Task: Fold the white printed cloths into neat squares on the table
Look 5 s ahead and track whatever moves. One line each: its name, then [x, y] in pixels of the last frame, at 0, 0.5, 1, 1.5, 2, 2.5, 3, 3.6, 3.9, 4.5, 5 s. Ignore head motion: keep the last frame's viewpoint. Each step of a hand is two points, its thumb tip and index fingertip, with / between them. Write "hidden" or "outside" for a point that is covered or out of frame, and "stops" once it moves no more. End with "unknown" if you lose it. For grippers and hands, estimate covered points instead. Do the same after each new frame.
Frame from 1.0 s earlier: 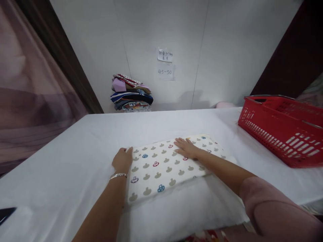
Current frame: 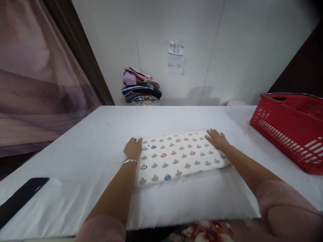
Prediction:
left hand: [141, 139]/[137, 141] [141, 138]/[138, 142] [140, 152]/[135, 156] [134, 170]/[133, 176] [135, 179]/[131, 188] [135, 180]/[134, 184] [131, 179]/[131, 189] [150, 154]/[142, 148] [149, 153]/[141, 147] [158, 149]/[150, 142] [157, 149]/[150, 142]
right hand: [206, 136]/[206, 131] [202, 145]/[201, 139] [183, 159]/[182, 149] [184, 159]/[183, 150] unknown

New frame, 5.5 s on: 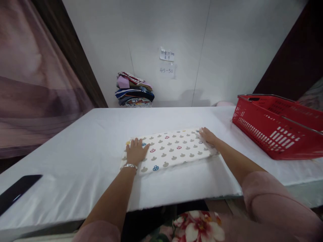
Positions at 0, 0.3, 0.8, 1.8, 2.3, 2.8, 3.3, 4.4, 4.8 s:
white mushroom-print cloth: [172, 149] [172, 149] [176, 151] [171, 153] [156, 158] [150, 154] [151, 153] [148, 155] [148, 154]
left hand: [148, 145]/[141, 139] [148, 145]/[142, 139] [154, 151]/[152, 145] [180, 144]/[178, 141] [134, 141]/[147, 140] [122, 144]/[140, 145] [135, 146]/[134, 143] [133, 157]/[124, 152] [126, 159]/[123, 152]
right hand: [200, 132]/[200, 130] [212, 139]/[212, 138] [212, 140]/[214, 144] [207, 125]/[204, 129] [147, 136]/[150, 135] [128, 160]/[133, 158] [131, 164]/[128, 163] [170, 166]/[166, 153] [169, 164]/[173, 148]

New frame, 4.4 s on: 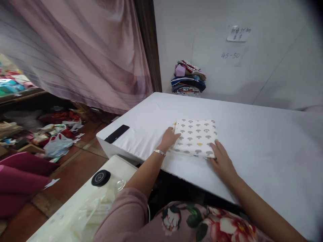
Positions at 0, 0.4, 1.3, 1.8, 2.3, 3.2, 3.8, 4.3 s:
white mushroom-print cloth: [194, 137] [193, 136] [195, 138] [210, 141] [212, 142] [215, 140] [219, 138] [220, 139]
left hand: [179, 134]/[173, 129] [174, 134]/[172, 128] [174, 135]/[173, 131] [194, 149]/[187, 143] [195, 135]/[194, 129] [194, 134]/[191, 136] [198, 139]/[196, 134] [203, 148]/[205, 146]
right hand: [211, 156]/[211, 143] [211, 154]/[219, 141] [217, 156]/[217, 144] [238, 144]/[240, 135] [239, 142]/[238, 136] [242, 132]/[240, 129] [252, 150]/[249, 148] [241, 164]/[239, 155]

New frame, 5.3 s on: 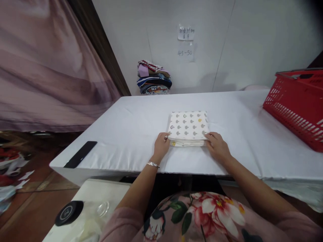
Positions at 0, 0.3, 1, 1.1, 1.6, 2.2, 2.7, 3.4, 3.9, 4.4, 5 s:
left hand: [167, 140]/[170, 135] [168, 142]/[167, 140] [169, 144]/[168, 142] [170, 144]/[169, 142] [174, 136]/[172, 142] [172, 137]/[172, 141] [166, 137]/[169, 138] [172, 133]/[171, 128] [181, 137]/[180, 134] [184, 140]/[184, 135] [189, 142]/[188, 141]
right hand: [207, 141]/[204, 136] [203, 142]/[200, 137] [175, 141]/[173, 139] [175, 139]/[173, 138] [177, 133]/[177, 135] [177, 134]/[175, 133] [174, 141]/[172, 140] [213, 143]/[211, 137] [208, 141]/[207, 133] [208, 142]/[206, 134] [202, 139]/[201, 139]

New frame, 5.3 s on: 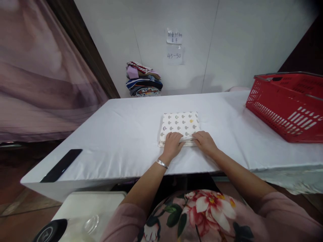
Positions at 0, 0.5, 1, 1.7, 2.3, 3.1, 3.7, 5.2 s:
left hand: [184, 142]/[184, 137] [185, 141]/[184, 138] [183, 139]/[182, 140] [181, 141]/[184, 141] [185, 141]/[186, 143] [181, 143]/[183, 138] [180, 149]/[180, 141] [165, 130]/[162, 126]
right hand: [194, 139]/[192, 137] [194, 140]/[190, 138] [191, 143]/[189, 139] [193, 139]/[189, 136] [193, 144]/[190, 140] [194, 142]/[190, 140] [196, 146]/[189, 142] [193, 131]/[193, 125]

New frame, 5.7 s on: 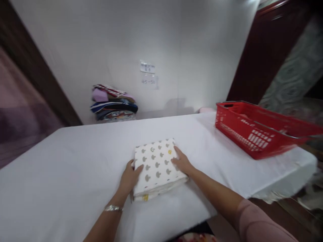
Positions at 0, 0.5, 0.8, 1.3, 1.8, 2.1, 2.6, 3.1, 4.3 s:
white mushroom-print cloth: [157, 167] [139, 164] [137, 167] [140, 166] stops
left hand: [140, 164]/[132, 160] [121, 168]/[113, 166] [116, 175]/[111, 172] [124, 192]/[124, 187] [119, 190]/[123, 188] [128, 191]/[130, 190] [131, 188]/[133, 185] [129, 187]/[132, 187] [126, 192]/[125, 194]
right hand: [171, 161]/[173, 147] [155, 159]/[156, 149] [154, 166]/[152, 161] [142, 183]/[140, 183] [142, 182]/[141, 185] [141, 182]/[140, 185] [143, 185]/[139, 185] [141, 185]/[138, 185] [153, 172]/[150, 168]

